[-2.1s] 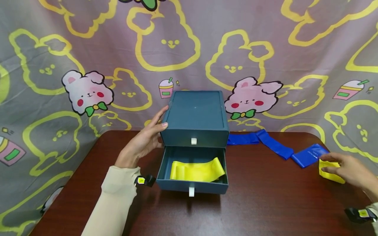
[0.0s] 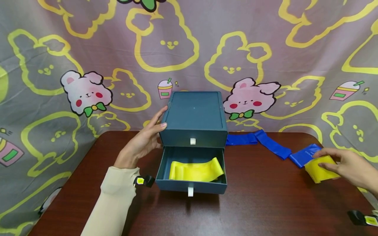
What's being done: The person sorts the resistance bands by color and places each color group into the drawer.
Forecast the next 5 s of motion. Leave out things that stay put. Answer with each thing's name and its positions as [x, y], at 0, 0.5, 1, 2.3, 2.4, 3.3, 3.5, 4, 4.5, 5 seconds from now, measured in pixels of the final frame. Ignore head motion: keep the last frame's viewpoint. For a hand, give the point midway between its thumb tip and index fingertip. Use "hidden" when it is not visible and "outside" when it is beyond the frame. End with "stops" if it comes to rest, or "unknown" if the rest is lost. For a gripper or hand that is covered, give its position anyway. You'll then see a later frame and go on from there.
yellow resistance band: [321, 169] [298, 163] [271, 155] [190, 156] [184, 156] [189, 167] [189, 170] [194, 169] stops
right hand: [316, 161] [298, 152] [274, 143] [183, 144] [178, 146] [195, 158] [198, 158] [210, 155] [216, 158] [210, 175]

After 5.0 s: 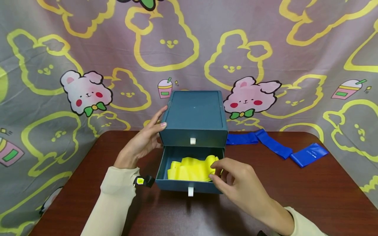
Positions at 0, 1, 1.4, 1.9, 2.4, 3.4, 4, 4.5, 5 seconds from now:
teal drawer with white tab: [191, 173] [191, 173] [192, 169] [193, 158] [194, 154] stops
teal drawer with white tab: hidden hidden hidden hidden [191, 165] [191, 165] [193, 165] [193, 168] [192, 179]
right hand: [210, 175] [187, 196] [188, 189] [190, 167] [190, 158] [196, 167] [192, 169] [190, 178] [188, 198]

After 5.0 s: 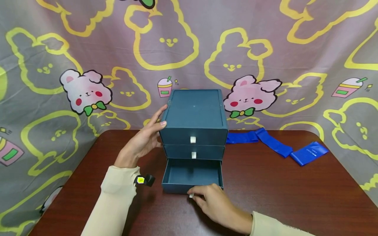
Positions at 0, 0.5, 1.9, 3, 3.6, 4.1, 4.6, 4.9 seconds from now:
right hand: [189, 197] [188, 206] [241, 150] [251, 135] [250, 135] [248, 134] [248, 133] [250, 135]

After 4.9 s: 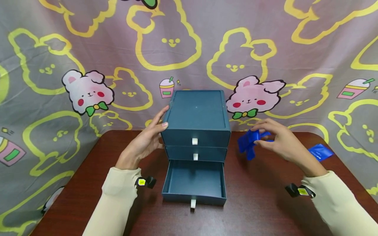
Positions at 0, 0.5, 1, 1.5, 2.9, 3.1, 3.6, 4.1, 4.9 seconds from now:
blue resistance band: [248, 143] [246, 151] [213, 167] [183, 179] [196, 185] stops
right hand: [253, 137] [251, 148] [215, 166] [181, 175] [208, 184] [213, 182] [232, 167] [259, 151] [283, 151]

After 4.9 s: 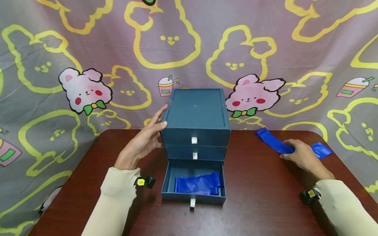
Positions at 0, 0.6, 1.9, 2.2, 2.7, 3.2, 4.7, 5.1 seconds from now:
blue resistance band: [275, 143] [276, 144] [274, 142] [267, 148] [254, 155] [223, 163] [201, 182] [204, 182]
right hand: [282, 150] [286, 152] [278, 139] [274, 140] [260, 148] [224, 158] [199, 181] [212, 182]

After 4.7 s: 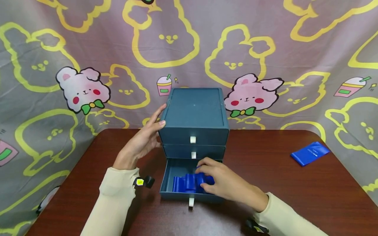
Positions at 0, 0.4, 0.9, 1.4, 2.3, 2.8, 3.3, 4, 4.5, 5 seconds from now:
blue resistance band with white print: [310, 153] [310, 153] [310, 153] [310, 153] [310, 153] [309, 153] [305, 154] [295, 155] [291, 157] [281, 156]
right hand: [197, 180] [210, 182] [223, 176] [243, 164] [287, 157] [296, 159] [294, 157] [282, 160] [281, 159] [273, 160]

